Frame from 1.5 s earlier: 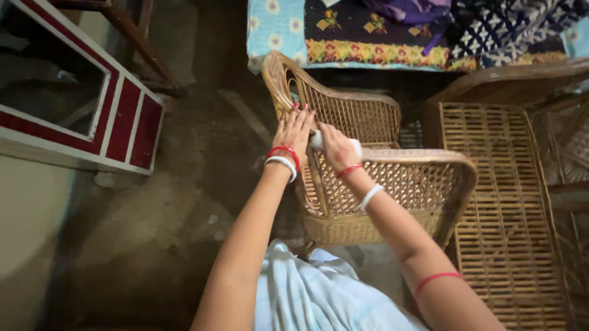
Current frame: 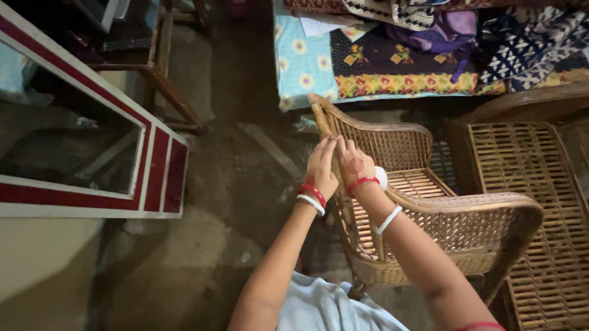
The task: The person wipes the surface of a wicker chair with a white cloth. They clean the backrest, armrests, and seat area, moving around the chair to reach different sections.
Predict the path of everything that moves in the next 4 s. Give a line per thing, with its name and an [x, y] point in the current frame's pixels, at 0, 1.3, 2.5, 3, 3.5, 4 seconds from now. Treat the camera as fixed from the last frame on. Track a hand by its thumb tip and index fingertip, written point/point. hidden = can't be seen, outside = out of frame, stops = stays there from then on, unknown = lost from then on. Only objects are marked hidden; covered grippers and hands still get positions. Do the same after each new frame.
white cloth: [379, 177] [375, 177] hidden hidden hidden [562, 235]
left hand: [327, 167]/[337, 136] [315, 168]/[321, 136] [401, 208]/[420, 189] [432, 215]/[434, 197] [481, 229]/[492, 211] [525, 234]/[536, 219]
right hand: [344, 157]/[342, 135] [333, 152]/[338, 130] [395, 215]/[397, 200] [437, 228]/[436, 212] [496, 240]/[492, 223] [549, 244]/[551, 227]

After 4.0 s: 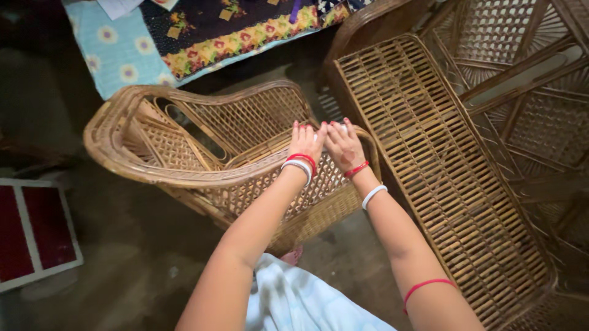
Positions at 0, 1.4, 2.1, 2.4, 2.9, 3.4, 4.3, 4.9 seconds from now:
white cloth: [339, 129] [346, 157] [332, 179] [296, 179] [229, 157] [237, 149] [230, 170] [238, 156]
left hand: [318, 139]/[322, 122] [368, 160]/[370, 152] [332, 182]/[329, 180] [285, 184]/[285, 176] [204, 158]/[198, 148] [234, 184]/[235, 161] [234, 198]/[233, 179] [236, 177]/[232, 160]
right hand: [327, 142]/[322, 126] [354, 163]/[367, 155] [338, 191]/[343, 172] [306, 184]/[311, 175] [248, 149]/[253, 141] [237, 158]/[233, 143] [235, 193]/[230, 171] [245, 171]/[237, 150]

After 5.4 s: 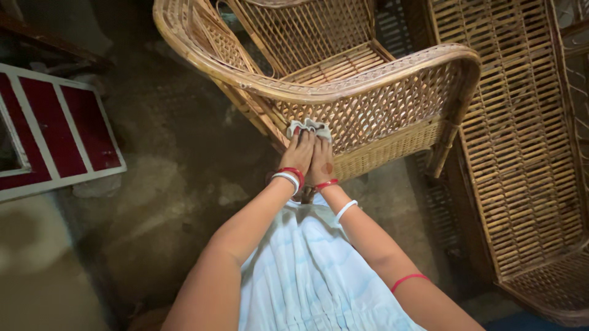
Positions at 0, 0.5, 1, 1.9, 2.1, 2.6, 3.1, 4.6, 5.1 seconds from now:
white cloth: [309, 129] [334, 116] [312, 122] [316, 118] [314, 118] [318, 120] [343, 101] [328, 137] [374, 101]
left hand: [308, 151]/[313, 133] [308, 137]/[308, 120] [311, 151]/[317, 129] [306, 138]/[307, 120] [308, 139]/[310, 125] [313, 163]/[321, 133] [336, 135]/[345, 112] [323, 152]/[321, 145] [358, 124]/[363, 111]
right hand: [300, 159]/[312, 134] [312, 136]/[312, 114] [318, 122]/[327, 113] [297, 139]/[305, 118] [304, 139]/[311, 122] [325, 135]/[327, 130] [354, 115]/[361, 105] [326, 160]/[329, 144] [373, 115]/[380, 108]

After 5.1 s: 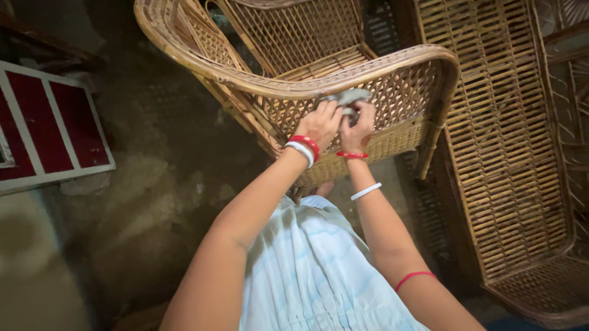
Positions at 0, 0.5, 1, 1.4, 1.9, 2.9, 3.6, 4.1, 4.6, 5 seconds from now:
white cloth: [348, 99] [334, 107] [314, 135] [305, 145] [330, 98] [306, 125] [304, 139] [313, 109] [328, 107] [314, 100]
left hand: [333, 122]/[337, 109] [328, 128]/[329, 114] [306, 158]/[309, 146] [301, 167]/[302, 156] [326, 125]/[330, 106] [303, 152]/[308, 135] [295, 162]/[303, 146] [314, 133]/[321, 116] [314, 119]/[312, 103] [306, 136]/[310, 118]
right hand: [347, 113]/[354, 106] [336, 128]/[338, 108] [318, 157]/[318, 139] [308, 164]/[310, 150] [338, 115]/[344, 107] [315, 144]/[313, 127] [304, 171]/[309, 146] [323, 144]/[320, 131] [339, 121]/[339, 113] [316, 123]/[320, 101]

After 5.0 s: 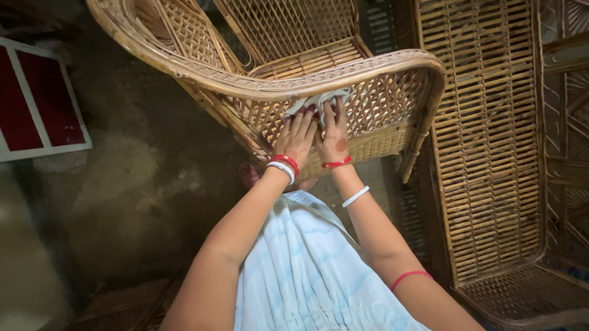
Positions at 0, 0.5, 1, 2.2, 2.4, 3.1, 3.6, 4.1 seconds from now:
white cloth: [319, 100] [318, 101] [295, 139] [343, 86] [337, 85] [300, 134] [314, 109] [357, 75]
left hand: [307, 138]/[314, 119] [306, 130]/[311, 111] [281, 166]/[286, 149] [327, 110]/[333, 88] [319, 113]/[325, 94] [286, 162]/[287, 147] [302, 144]/[306, 128] [338, 101]/[341, 81]
right hand: [319, 126]/[326, 103] [323, 119]/[327, 98] [296, 164]/[301, 142] [342, 93]/[356, 69] [336, 110]/[343, 82] [300, 157]/[300, 134] [313, 131]/[321, 106] [351, 92]/[369, 65]

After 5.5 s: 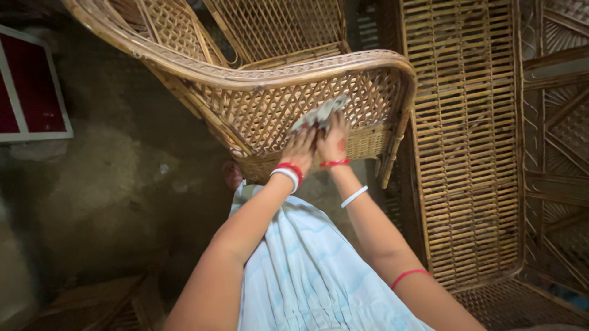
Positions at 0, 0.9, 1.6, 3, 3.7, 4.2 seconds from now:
white cloth: [321, 113] [331, 110] [326, 119] [339, 133] [384, 97] [381, 118]
left hand: [307, 152]/[313, 134] [314, 141]/[319, 124] [311, 151]/[319, 133] [324, 160]/[328, 142] [360, 129]/[370, 111] [357, 140]/[362, 127]
right hand: [322, 129]/[331, 111] [328, 136]/[338, 112] [329, 136]/[341, 115] [330, 153]/[346, 136] [376, 114]/[398, 93] [365, 137]/[391, 122]

